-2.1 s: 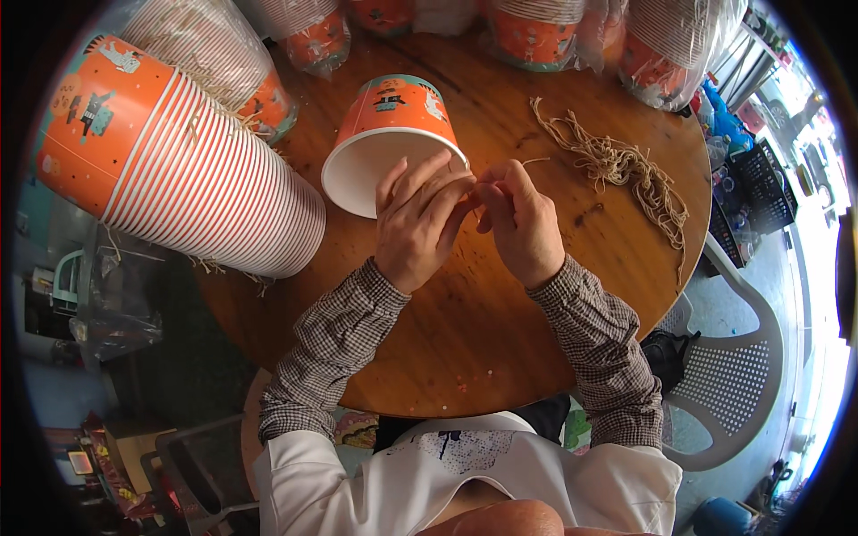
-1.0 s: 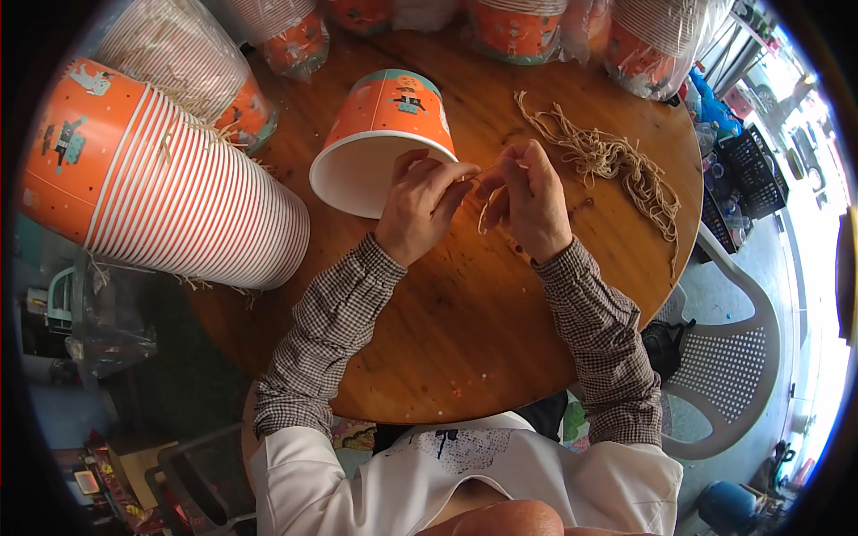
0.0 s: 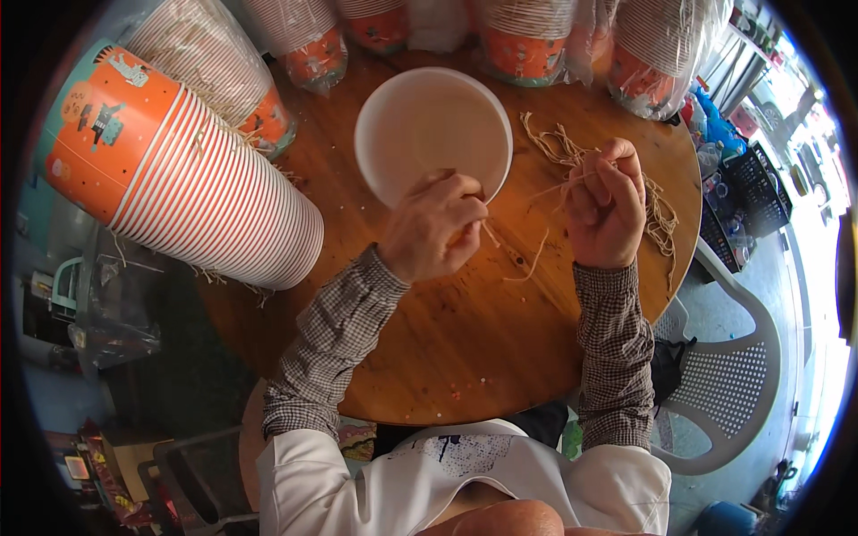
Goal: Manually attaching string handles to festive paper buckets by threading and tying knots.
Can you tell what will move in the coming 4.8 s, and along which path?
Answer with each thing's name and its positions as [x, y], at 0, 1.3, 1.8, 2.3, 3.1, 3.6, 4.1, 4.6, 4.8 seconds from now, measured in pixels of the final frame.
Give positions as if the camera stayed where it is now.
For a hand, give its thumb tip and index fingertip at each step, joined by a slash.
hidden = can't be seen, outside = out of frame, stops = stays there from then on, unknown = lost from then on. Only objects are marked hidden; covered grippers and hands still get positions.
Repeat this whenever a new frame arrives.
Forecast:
orange Halloween paper bucket: [433, 138] [389, 104] [368, 84] [368, 84] [368, 84] [368, 84] [368, 84] [383, 72] [385, 104]
piece of tan twine: [539, 198] [516, 157] [483, 136] [432, 170] [444, 154] [451, 146] [452, 144] [519, 111] [513, 110]
left hand: [468, 215]/[474, 208] [361, 146]/[361, 144] [488, 214]/[501, 213] [469, 203]/[468, 206] [456, 182]/[456, 219] [460, 193]/[457, 193] [464, 181]/[458, 165] [381, 94]/[383, 71] [456, 130]/[431, 69]
right hand: [600, 162]/[605, 153] [576, 171]/[564, 162] [534, 173]/[524, 169] [478, 201]/[473, 197] [481, 199]/[485, 204] [482, 200]/[484, 198] [494, 195]/[496, 195] [617, 136]/[611, 134] [584, 139]/[581, 134]

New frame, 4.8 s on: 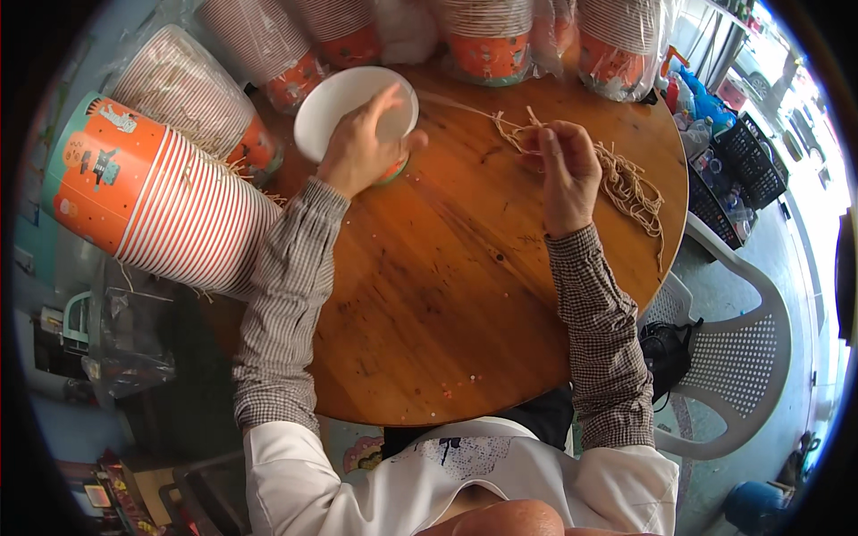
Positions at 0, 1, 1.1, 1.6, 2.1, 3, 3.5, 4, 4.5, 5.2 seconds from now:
orange Halloween paper bucket: [357, 123] [408, 139] [404, 136] [395, 147] [396, 146] [395, 147] [398, 152] [405, 155] [402, 140] [443, 146]
piece of tan twine: [476, 113] [426, 210] [425, 201] [432, 160] [434, 155] [438, 166] [443, 170] [447, 169] [448, 179] [487, 158]
left hand: [427, 139]/[399, 84] [424, 172]/[429, 154] [424, 169]/[428, 154] [427, 171]/[425, 157] [422, 174]/[428, 154] [417, 175]/[414, 167] [424, 179]/[427, 165] [434, 191]/[432, 185] [436, 180]/[427, 181] [454, 191]/[450, 188]
right hand: [549, 130]/[545, 126] [447, 311]/[446, 314] [437, 299]/[437, 301] [441, 225]/[441, 214] [439, 223]/[442, 214] [457, 192]/[460, 191] [458, 184]/[461, 184] [452, 199]/[458, 186] [469, 193]/[475, 171] [463, 206]/[462, 189]

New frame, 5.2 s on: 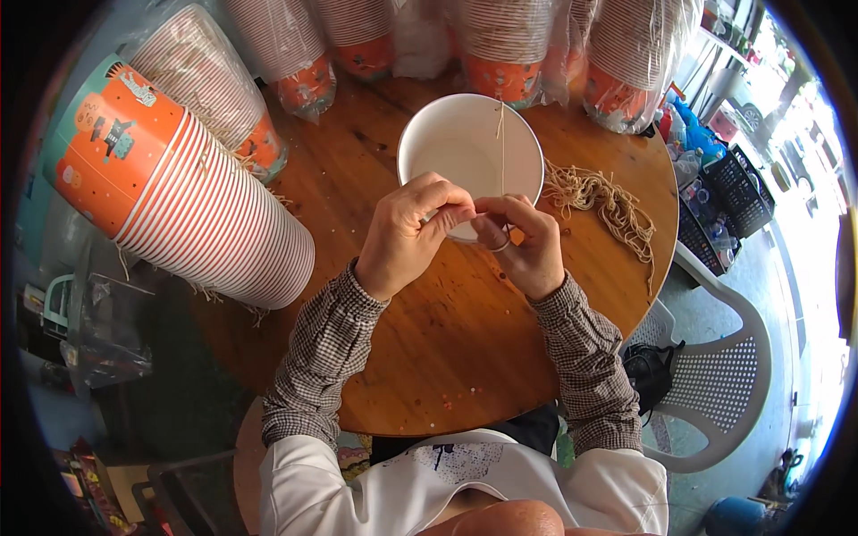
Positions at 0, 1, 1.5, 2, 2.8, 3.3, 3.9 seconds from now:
orange Halloween paper bucket: [471, 166] [438, 193] stops
piece of tan twine: [503, 181] [494, 211] [483, 205] [457, 172] [464, 169] stops
left hand: [470, 210]/[466, 206] [473, 218]/[476, 215] [470, 213]/[475, 224] [451, 187]/[463, 199] [451, 190]/[462, 201] [455, 193]/[468, 200] [442, 185]/[446, 186]
right hand: [476, 225]/[475, 208] [482, 179]/[484, 162] [494, 181]/[482, 155] [472, 201]/[469, 183] [481, 186]/[478, 172] [483, 184]/[483, 172] [508, 170]/[511, 164]

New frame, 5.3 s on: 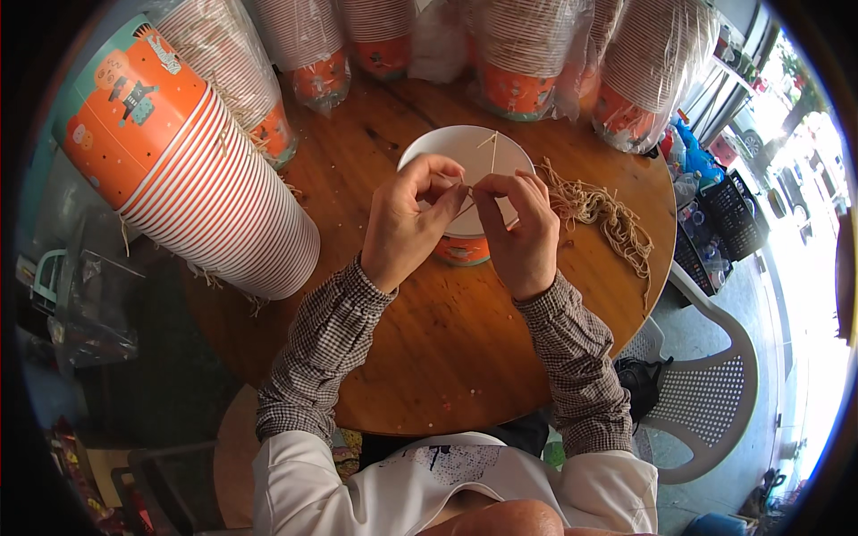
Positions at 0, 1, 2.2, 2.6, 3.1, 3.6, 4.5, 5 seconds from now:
orange Halloween paper bucket: [465, 193] [465, 193] [465, 193] [465, 193] [457, 211] [486, 201] [455, 176] [467, 200]
piece of tan twine: [483, 178] [477, 183] [489, 197] [489, 191] [495, 196] [517, 199] [472, 208] [449, 208]
left hand: [464, 184]/[464, 177] [458, 183]/[473, 192] [464, 239]/[464, 233] [481, 212]/[484, 209] [473, 227]/[467, 227] [485, 249]/[479, 237] [428, 206]/[434, 191] [396, 181]/[400, 170]
right hand: [483, 193]/[488, 188] [483, 202]/[486, 185] [501, 186]/[504, 178] [497, 194]/[497, 184] [531, 179]/[526, 165] [552, 165]/[550, 159] [510, 219]/[496, 207] [521, 196]/[516, 167]

